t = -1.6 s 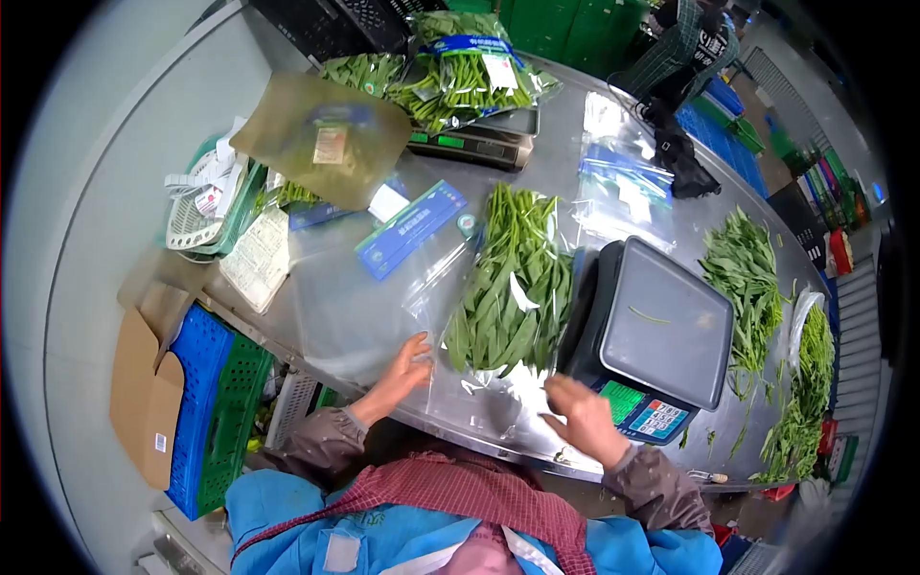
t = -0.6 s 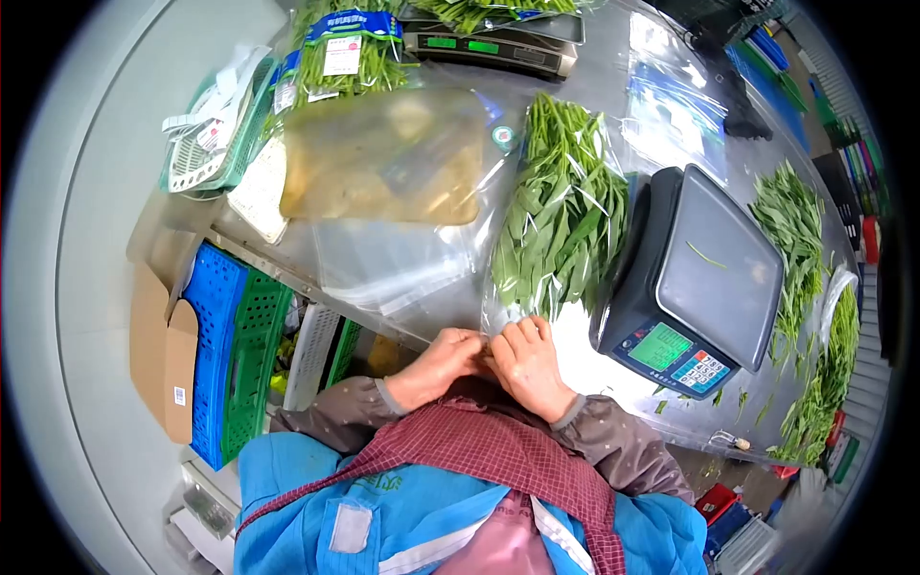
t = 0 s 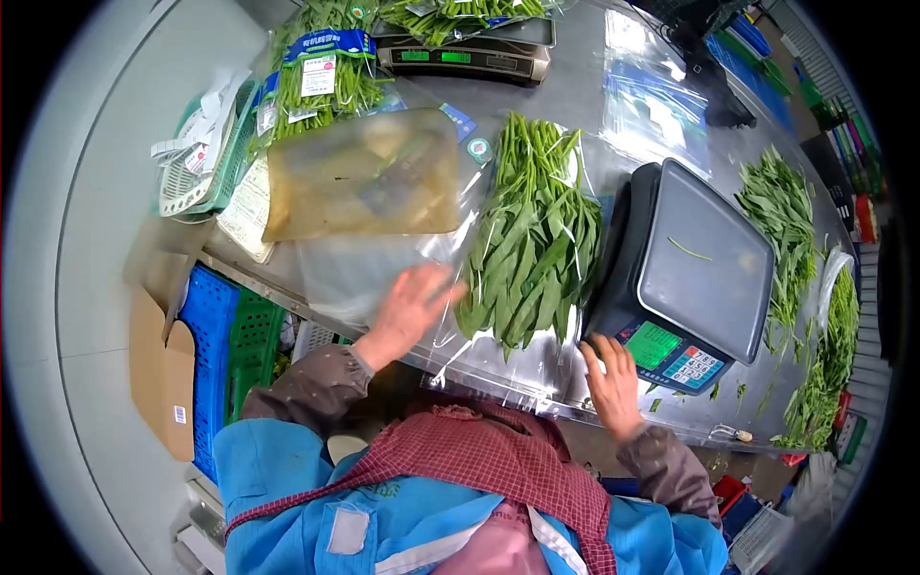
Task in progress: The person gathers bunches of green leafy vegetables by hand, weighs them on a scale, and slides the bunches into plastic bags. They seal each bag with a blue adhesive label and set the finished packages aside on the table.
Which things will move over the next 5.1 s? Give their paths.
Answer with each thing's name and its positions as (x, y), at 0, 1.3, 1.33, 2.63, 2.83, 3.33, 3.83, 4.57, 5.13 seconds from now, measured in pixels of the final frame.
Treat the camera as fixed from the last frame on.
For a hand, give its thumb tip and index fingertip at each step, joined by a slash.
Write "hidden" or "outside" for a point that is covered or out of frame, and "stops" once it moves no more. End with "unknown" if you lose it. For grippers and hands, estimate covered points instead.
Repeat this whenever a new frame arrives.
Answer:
clear bag of leafy greens with blue band: (532, 244) (524, 297) (546, 259) (384, 67) (320, 11) (327, 9) (327, 9) hidden hidden
yellowish translucent plastic sheet: (365, 175) (365, 175) (365, 175) (365, 175) (365, 175) (383, 183) (486, 264) (566, 282) (566, 282)
large bunch of leafy greens: hidden hidden hidden hidden hidden hidden hidden (773, 294) (811, 279)
left hand: (430, 308)/(449, 283) (427, 267)/(449, 264) (414, 255)/(441, 266) (338, 122)/(350, 103) (313, 94)/(306, 81) (360, 251)/(380, 239) (435, 305)/(472, 293) (770, 361)/(760, 352) (824, 296)/(821, 298)
right hand: (593, 378)/(588, 351) (675, 277)/(636, 276) (692, 270)/(648, 267) (536, 345)/(550, 318) (531, 345)/(541, 326) (514, 350)/(519, 335) (597, 402)/(595, 387) (772, 352)/(770, 351) (798, 273)/(818, 248)

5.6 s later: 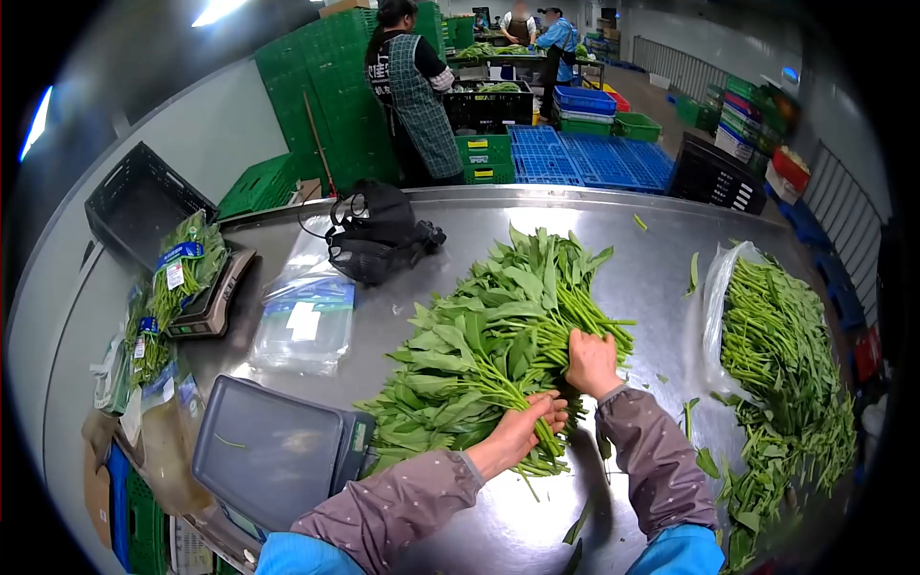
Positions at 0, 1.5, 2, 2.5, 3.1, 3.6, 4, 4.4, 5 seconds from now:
large bunch of leafy greens: (482, 385) (498, 376) (487, 389) (427, 344) (376, 389) (450, 449) (441, 537) (414, 538) (252, 435)
left hand: (549, 398)/(556, 395) (509, 397)/(534, 394) (511, 410)/(530, 407) (397, 392)/(471, 358) (365, 467)/(416, 427) (469, 511)/(481, 500) outside outside (216, 465)/(241, 460)
right hand: (579, 357)/(577, 339) (621, 352)/(636, 330) (538, 393)/(542, 361) (553, 367)/(571, 330) (521, 467)/(529, 464) (489, 511)/(491, 493) outside outside (248, 486)/(265, 470)

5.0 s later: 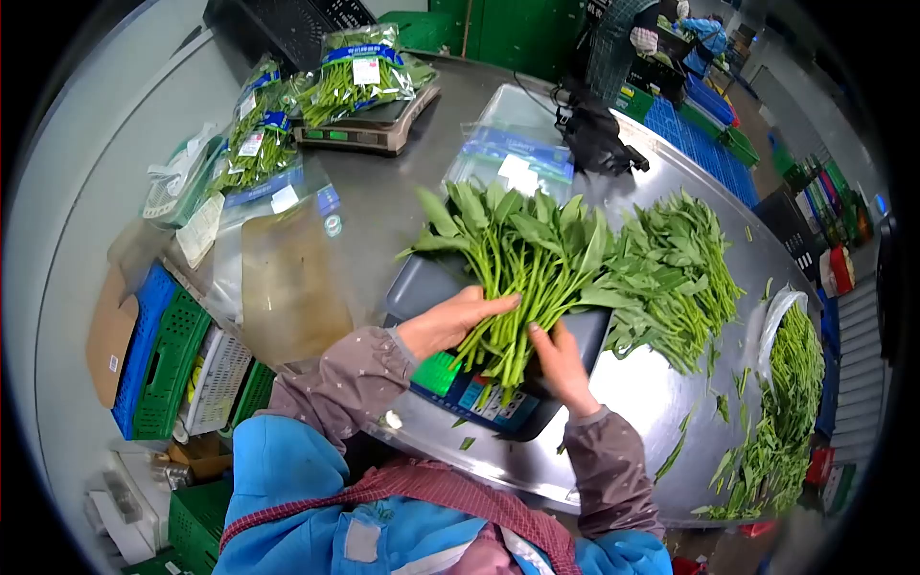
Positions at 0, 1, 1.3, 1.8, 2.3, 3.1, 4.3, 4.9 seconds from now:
small bunch of leafy greens: hidden hidden hidden (622, 325) (630, 328) (628, 325) (759, 297) (594, 306)
left hand: (514, 297)/(523, 295) (382, 310)/(398, 300) (378, 323)/(388, 313) (402, 347)/(406, 337) (415, 347)/(419, 339) (417, 353)/(422, 344) (406, 364)/(416, 353) (365, 373)/(379, 363)
right hand: (533, 326)/(538, 311) (587, 426)/(586, 418) (657, 389)/(662, 382) (658, 378)/(669, 370) (675, 369)/(687, 345) (678, 362)/(681, 349) (719, 356)/(716, 345) (576, 380)/(577, 367)

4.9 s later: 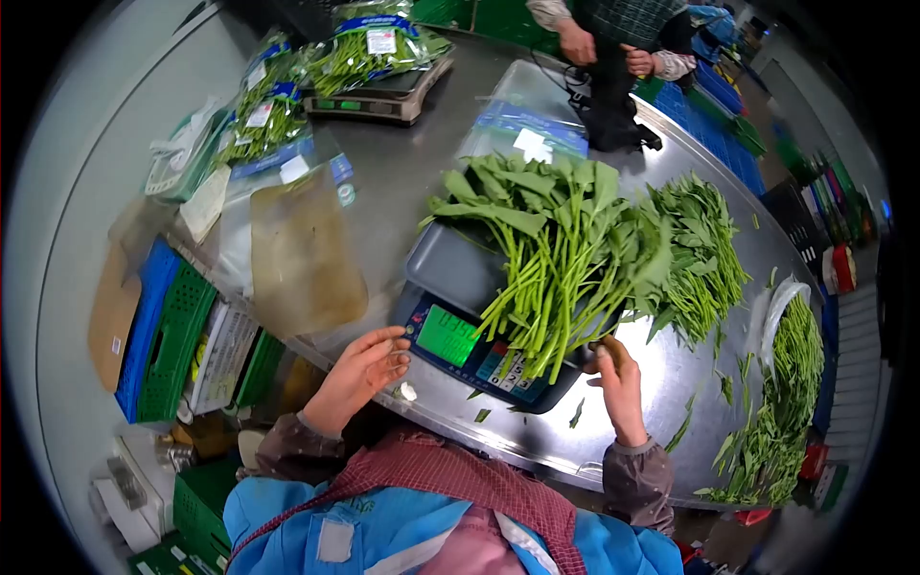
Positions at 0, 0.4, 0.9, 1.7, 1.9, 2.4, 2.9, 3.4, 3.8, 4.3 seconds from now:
few leafy green stalks: hidden hidden (618, 296) (677, 234) (685, 220) (695, 273) hidden hidden hidden hidden
single leafy green stalk: hidden hidden hidden hidden hidden (632, 289) (636, 280) (616, 285) (614, 310) (601, 309)
left hand: (387, 343)/(401, 332) (388, 340)/(403, 331) (410, 325)/(423, 315) (459, 319)/(467, 307) (457, 324)/(464, 311) (445, 325)/(453, 313) (438, 332)/(447, 320) (432, 335)/(443, 324) (427, 340)/(435, 327) (480, 276)/(467, 262)
right hand: (598, 351)/(597, 339) (604, 364)/(603, 352) (594, 330)/(590, 329) (679, 297)/(679, 287) (697, 293)/(687, 286) (696, 331)/(710, 318) (623, 325)/(617, 330) (596, 330)/(590, 330) (609, 349)/(607, 341) (610, 318)/(604, 306)

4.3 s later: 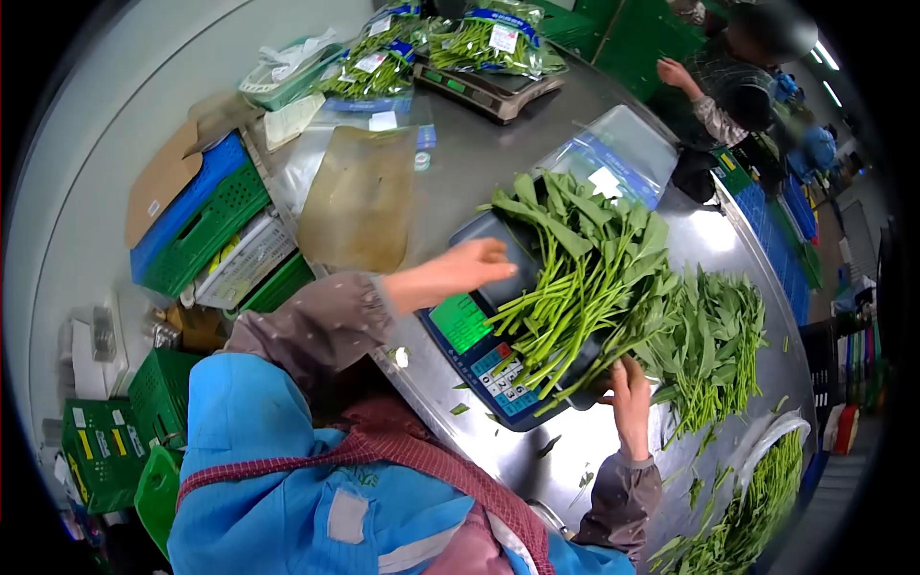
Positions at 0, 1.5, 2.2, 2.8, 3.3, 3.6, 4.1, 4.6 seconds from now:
yellowish translucent plastic sheet: (359, 198) (335, 198) (309, 187) (324, 224) (332, 246) (320, 248) (320, 238) (381, 337)
large bunch of leafy greens: (575, 270) (355, 174) (343, 176) (342, 305) (339, 279) (331, 279) (333, 298) (395, 365)
clear plastic bag with blue band: hidden hidden hidden (369, 168) (369, 168) (369, 168) (369, 168) (381, 183)
left hand: (513, 270)/(507, 256) (307, 221)/(306, 193) (307, 165)/(326, 147) (339, 266)/(361, 276) (318, 297)/(350, 281) (287, 285)/(314, 268) (325, 272)/(326, 263) (371, 257)/(385, 241)
right hand: (616, 362)/(615, 352) (398, 195)/(420, 189) (282, 231)/(308, 231) (334, 194)/(343, 204) (324, 287)/(360, 260) (320, 301)/(357, 261) (314, 308)/(365, 271) (359, 406)/(423, 374)

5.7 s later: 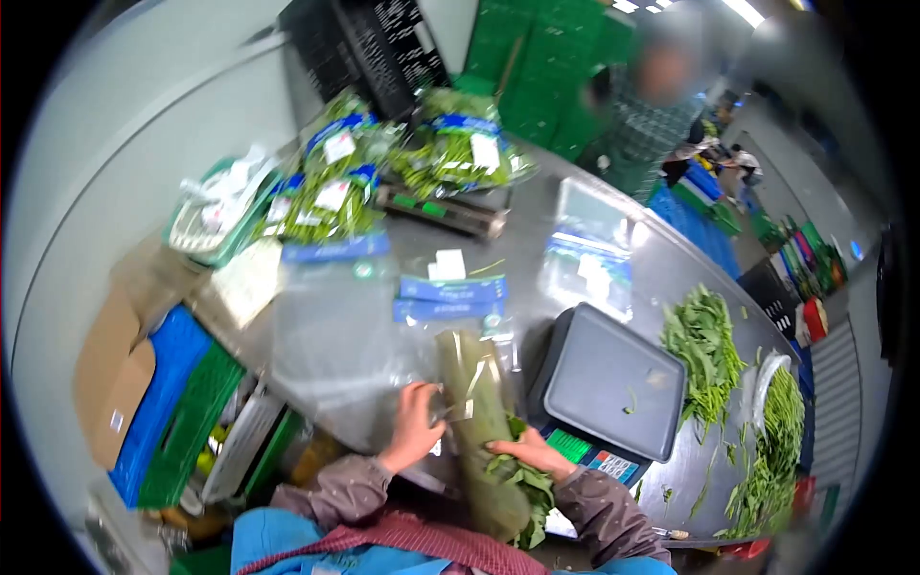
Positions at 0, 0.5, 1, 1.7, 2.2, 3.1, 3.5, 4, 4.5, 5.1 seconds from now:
yellowish translucent plastic sheet: (482, 431) (443, 420) (445, 411) (470, 293) (457, 386) (547, 223) (427, 44) (343, 284) stops
large bunch of leafy greens: (500, 460) (450, 425) (450, 426) (490, 258) (472, 354) (470, 375) (485, 368) (521, 316) (469, 347) (466, 337)
clear plastic bag with blue band: (460, 352) (449, 373) (450, 384) (493, 260) (476, 351) (471, 375) (491, 359) (525, 310) (466, 363) (463, 354)
left hand: (439, 411)/(434, 390) (398, 443)/(396, 427) (386, 475)/(387, 462) (329, 193)/(355, 227) (449, 343)/(463, 341) (459, 365)/(474, 363) (454, 355)/(473, 352) (471, 189)/(481, 190) (391, 411)/(396, 394) (407, 435)/(404, 427)
right hand: (487, 445)/(491, 421) (461, 461)/(488, 418) (481, 484)/(483, 479) (688, 266)/(670, 295) (584, 270)/(583, 263) (728, 129)/(711, 97) outside (646, 231)/(651, 233) (507, 461)/(513, 439) (458, 407)/(465, 382)

